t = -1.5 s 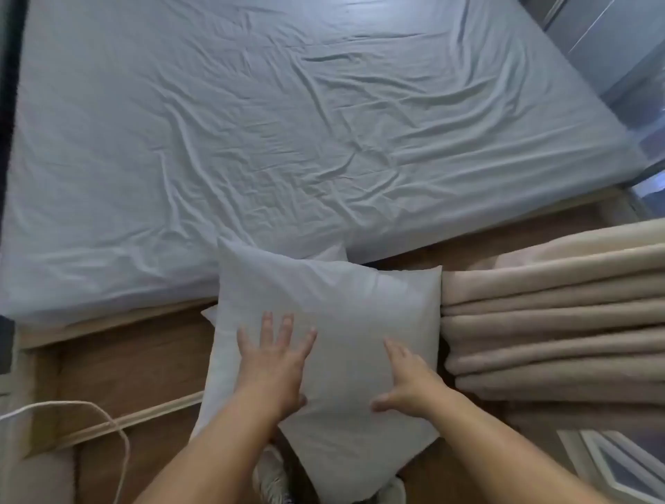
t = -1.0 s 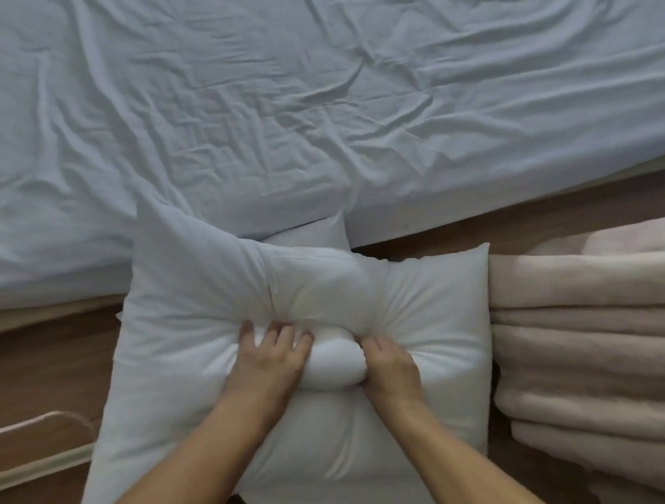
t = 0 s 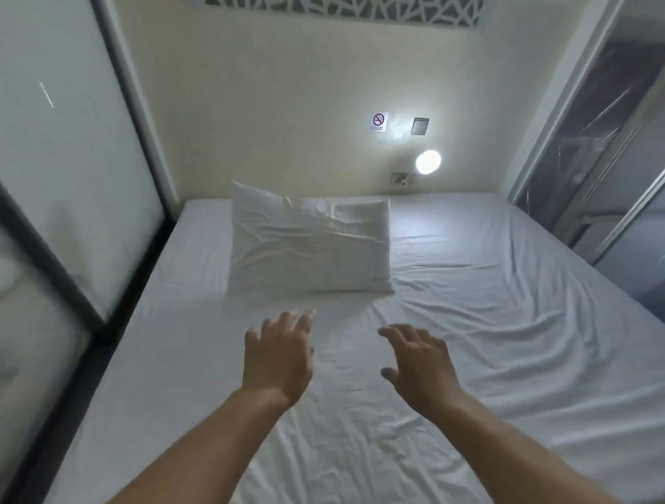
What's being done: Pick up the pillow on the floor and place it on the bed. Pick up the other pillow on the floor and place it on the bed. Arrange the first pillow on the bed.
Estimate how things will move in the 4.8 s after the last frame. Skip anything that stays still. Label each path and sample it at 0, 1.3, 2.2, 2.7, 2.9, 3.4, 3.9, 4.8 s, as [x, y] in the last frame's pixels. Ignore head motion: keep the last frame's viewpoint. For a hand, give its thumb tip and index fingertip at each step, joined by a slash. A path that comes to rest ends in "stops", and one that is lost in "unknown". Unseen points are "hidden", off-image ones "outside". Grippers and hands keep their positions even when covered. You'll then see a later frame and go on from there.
white pillow with gold characters: hidden outside [255, 343] [226, 341] [226, 341] [229, 327] [194, 278] [204, 278]
left hand: [310, 340]/[310, 303] outside [276, 306]/[294, 288] [197, 342]/[191, 327] [202, 329]/[173, 321] [226, 333]/[211, 324] [176, 264]/[163, 258] [226, 270]/[210, 258]
right hand: [381, 366]/[379, 325] outside [291, 381]/[307, 370] [260, 344]/[273, 327] [236, 312]/[259, 287] [229, 320]/[245, 303] [208, 256]/[218, 255] [289, 249]/[292, 242]

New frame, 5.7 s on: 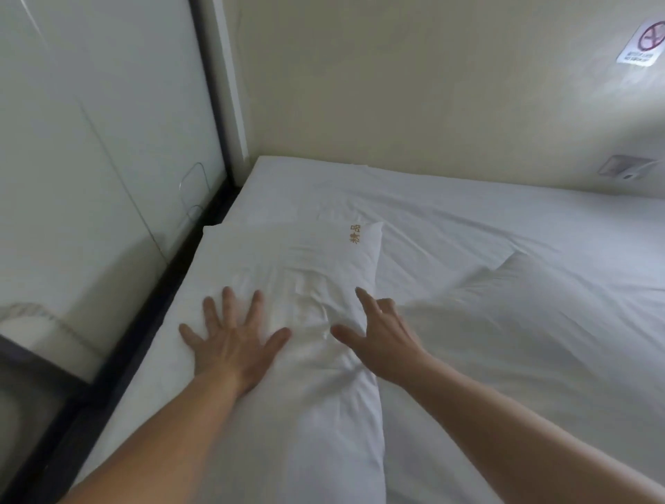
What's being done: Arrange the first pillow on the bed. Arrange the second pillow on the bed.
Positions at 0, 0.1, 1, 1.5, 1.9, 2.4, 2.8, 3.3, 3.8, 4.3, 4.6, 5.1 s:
white pillow: [540, 374] [540, 374] [540, 374] [540, 374] [540, 374] [540, 374] [540, 374] [540, 374] [540, 374] [540, 374] [540, 374] [518, 471]
white pillow with gold characters: [281, 358] [273, 351] [287, 230] [318, 221] [313, 222] [314, 182] [312, 202] [307, 218] [299, 223] [300, 259] stops
left hand: [286, 327]/[254, 289] [260, 318]/[215, 283] [263, 209]/[259, 217] [318, 223]/[298, 205] [317, 228]/[302, 225] [310, 176]/[297, 180] [310, 201]/[288, 181] [301, 216]/[292, 199] [265, 234]/[250, 221] [312, 271]/[295, 243] [531, 331]/[523, 271] [622, 457]/[607, 405]
right hand: [332, 326]/[360, 287] [291, 300]/[336, 268] [315, 214]/[329, 207] [327, 224]/[348, 208] [328, 223]/[344, 210] [331, 173]/[344, 171] [328, 203]/[356, 197] [352, 212]/[369, 210] [372, 222]/[395, 222] [394, 261]/[413, 241] [623, 352]/outside outside

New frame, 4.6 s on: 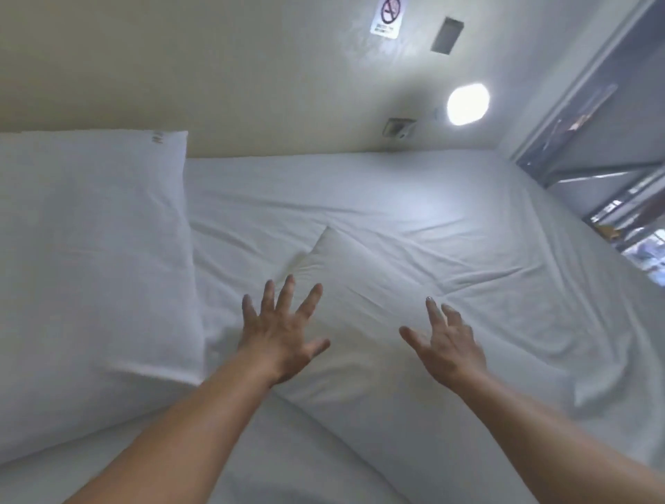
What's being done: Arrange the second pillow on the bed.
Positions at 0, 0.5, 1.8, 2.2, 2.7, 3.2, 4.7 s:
white pillow: [410, 374] [410, 389] outside outside outside outside outside
left hand: [331, 336]/[316, 276] [421, 392]/[409, 351] outside outside outside outside outside
right hand: [401, 325]/[429, 295] [459, 399]/[478, 407] outside outside outside outside outside

